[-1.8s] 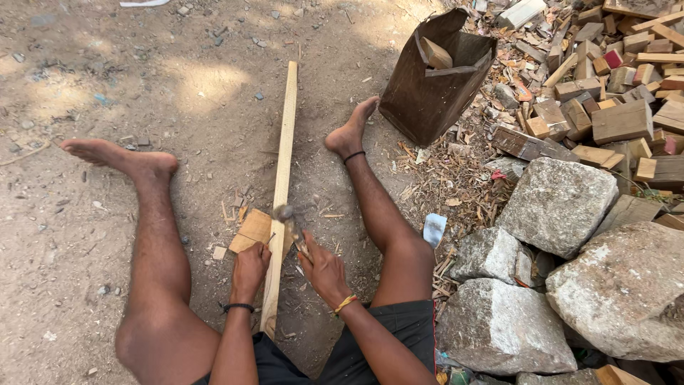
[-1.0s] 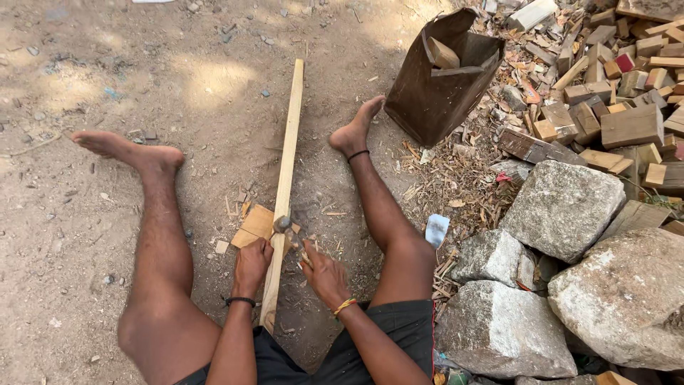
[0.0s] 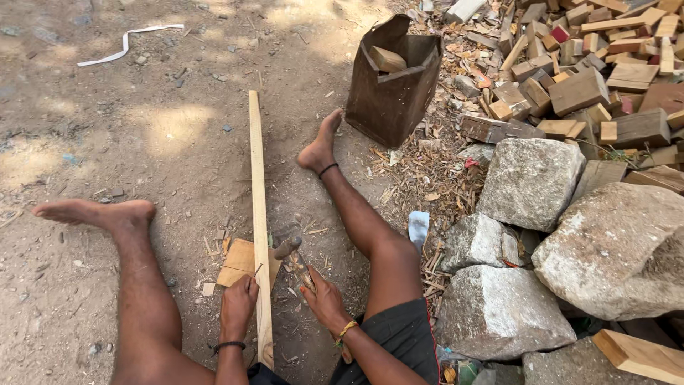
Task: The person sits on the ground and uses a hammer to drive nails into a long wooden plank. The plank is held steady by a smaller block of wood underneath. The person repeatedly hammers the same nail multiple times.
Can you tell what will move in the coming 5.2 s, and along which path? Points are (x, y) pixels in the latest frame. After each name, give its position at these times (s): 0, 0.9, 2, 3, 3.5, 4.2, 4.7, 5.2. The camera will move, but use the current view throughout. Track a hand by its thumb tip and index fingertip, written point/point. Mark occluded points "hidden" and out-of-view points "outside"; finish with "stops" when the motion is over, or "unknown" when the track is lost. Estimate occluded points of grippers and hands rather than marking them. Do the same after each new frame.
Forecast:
hammer with wooden handle: (300, 267) (306, 274) (296, 265) (312, 245) (302, 261) (303, 267) (293, 266) (319, 246)
right hand: (303, 285)/(310, 261) (304, 291)/(313, 267) (292, 282)/(297, 258) (305, 267)/(316, 241) (300, 277)/(305, 257) (305, 283)/(310, 260) (296, 282)/(301, 260) (314, 267)/(319, 247)

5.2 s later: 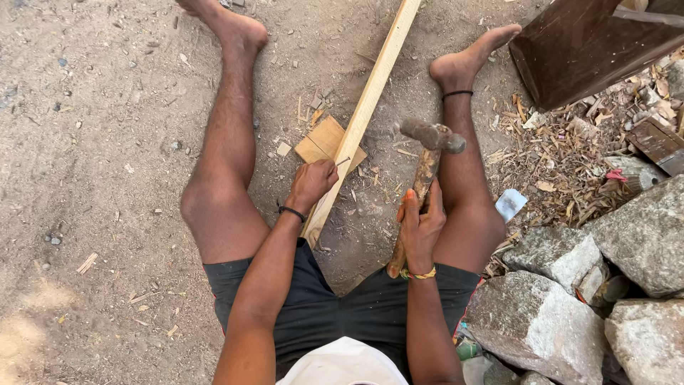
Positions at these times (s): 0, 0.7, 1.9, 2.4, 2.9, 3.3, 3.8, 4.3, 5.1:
hammer with wooden handle: (425, 173) (406, 179) (379, 193) (375, 191) (394, 193) (368, 200) (418, 217) (399, 203) (394, 196)
long pale wooden plank: (366, 105) (362, 108) (364, 110) (363, 112) (362, 110) (361, 112) (362, 106) (362, 106) (360, 121)
thin metal nail: (343, 161) (342, 165) (343, 172) (341, 173) (338, 173) (335, 178) (318, 190) (308, 177) (341, 167)
left hand: (335, 171)/(329, 171) (334, 173)/(329, 174) (337, 179)/(330, 179) (333, 181)/(327, 181) (330, 181)/(325, 181) (329, 184)/(324, 184) (319, 196)/(317, 194) (314, 174)/(311, 174) (334, 174)/(327, 178)
right hand: (410, 191)/(423, 173) (394, 199)/(409, 178) (374, 208)/(389, 188) (374, 213)/(387, 193) (386, 212)/(400, 192) (364, 215)/(377, 197) (410, 212)/(411, 211) (389, 199)/(391, 196) (385, 206)/(401, 189)

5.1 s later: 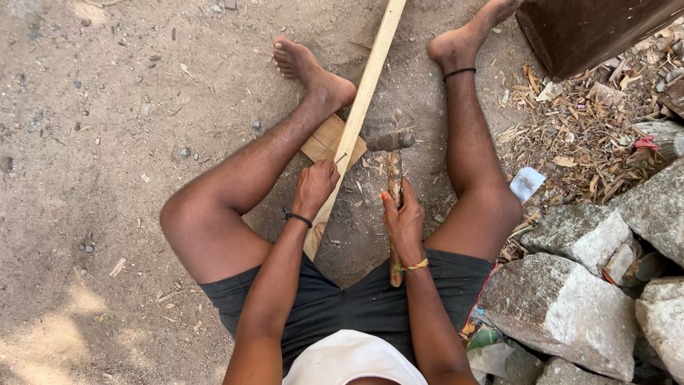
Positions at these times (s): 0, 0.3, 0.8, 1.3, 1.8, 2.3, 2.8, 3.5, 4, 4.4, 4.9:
hammer with wooden handle: (394, 184) (375, 173) (390, 169) (367, 174) (365, 170) (391, 164) (366, 169) (406, 206) (375, 151) (379, 164) (366, 173)
long pale wooden plank: (358, 109) (357, 107) (360, 102) (360, 100) (363, 95) (363, 93) (358, 95) (423, 138) (359, 107) stops
left hand: (335, 166)/(328, 170) (336, 165)/(330, 168) (336, 163)/(330, 166) (333, 167)/(329, 168) (333, 165)/(329, 166) (331, 162)/(327, 165) (328, 161)/(324, 163) (380, 185)/(373, 185) (331, 167)/(329, 170) stops
right hand: (385, 194)/(402, 176) (371, 191)/(386, 172) (380, 187)/(400, 166) (365, 194)/(380, 173) (364, 191)/(378, 170) (380, 182)/(399, 160) (364, 193)/(376, 172) (358, 183)/(371, 163) (346, 159)/(358, 140) (360, 170)/(372, 150) (366, 192)/(377, 172)

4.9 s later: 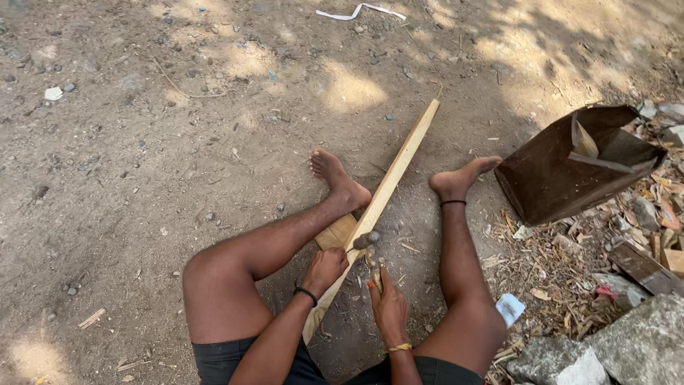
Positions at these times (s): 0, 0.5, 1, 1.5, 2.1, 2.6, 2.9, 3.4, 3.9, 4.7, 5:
hammer with wooden handle: (374, 267) (389, 262) (380, 265) (372, 268) (397, 263) (388, 267) (386, 273) (389, 273) (379, 280) (386, 273) (387, 267)
right hand: (371, 285)/(384, 269) (383, 280)/(399, 264) (376, 286)/(390, 267) (371, 286)/(384, 268) (388, 282)/(404, 265) (381, 285)/(396, 267) (379, 288)/(392, 270) (382, 292)/(395, 275) (375, 298)/(389, 281) (380, 289)/(393, 273) (382, 285)/(396, 266)

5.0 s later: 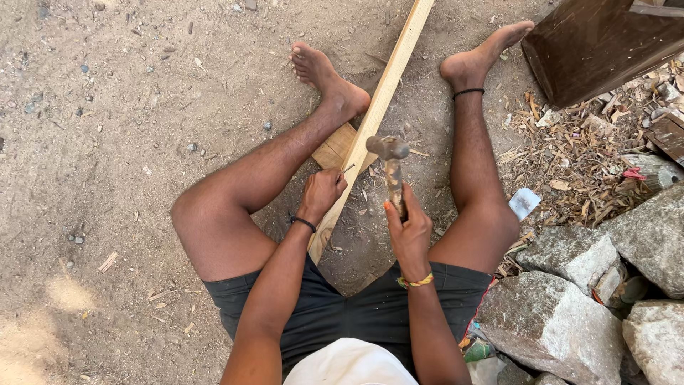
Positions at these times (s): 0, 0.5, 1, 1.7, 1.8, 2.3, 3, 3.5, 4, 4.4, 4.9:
hammer with wooden handle: (393, 183) (389, 184) (371, 190) (366, 187) (370, 187) (384, 179) (395, 183) (406, 185) (375, 191) (404, 187) (400, 192)
right hand: (388, 203)/(403, 182) (384, 205)/(396, 184) (369, 201)/(383, 180) (365, 203)/(378, 184) (367, 201)/(381, 181) (379, 200)/(391, 181) (388, 205)/(402, 185) (397, 203)/(410, 183) (372, 202)/(386, 184) (395, 208)/(409, 187) (392, 211)/(406, 192)

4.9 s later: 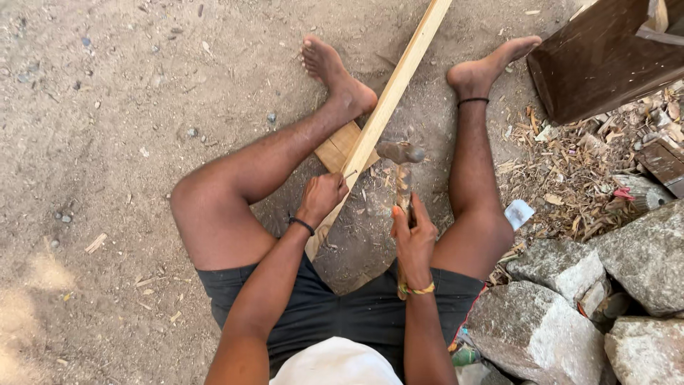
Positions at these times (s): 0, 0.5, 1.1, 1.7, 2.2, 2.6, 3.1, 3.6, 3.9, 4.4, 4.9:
hammer with wooden handle: (404, 189) (378, 198) (392, 188) (388, 221) (376, 217) (380, 209) (389, 212) (388, 211) (399, 213) (400, 211) (426, 180)
long pale wooden plank: (377, 119) (380, 117) (378, 114) (382, 124) (379, 120) (393, 94) (391, 99) (383, 110) (379, 120) (380, 120) (383, 115)
thin metal nail: (351, 174) (351, 176) (352, 174) (344, 190) (340, 197) (339, 190) (338, 182) (337, 175) (339, 157) (337, 171) (345, 152)
left hand: (345, 184)/(339, 186) (347, 184)/(340, 186) (346, 184)/(340, 184) (338, 195)/(330, 200) (347, 203)/(327, 203) (344, 191)/(332, 193) (356, 178)/(344, 180) (342, 179)/(335, 177) (338, 170)/(331, 168) (340, 174)/(335, 174) (342, 162)/(338, 168)
right hand: (396, 208)/(410, 191) (377, 211)/(390, 195) (386, 209)/(400, 191) (376, 219)/(384, 221) (366, 212)/(375, 214) (375, 205)/(379, 205) (384, 203)/(389, 202) (385, 201)/(385, 201) (397, 209)/(394, 211) (393, 211)/(391, 213) (403, 225)/(409, 224)

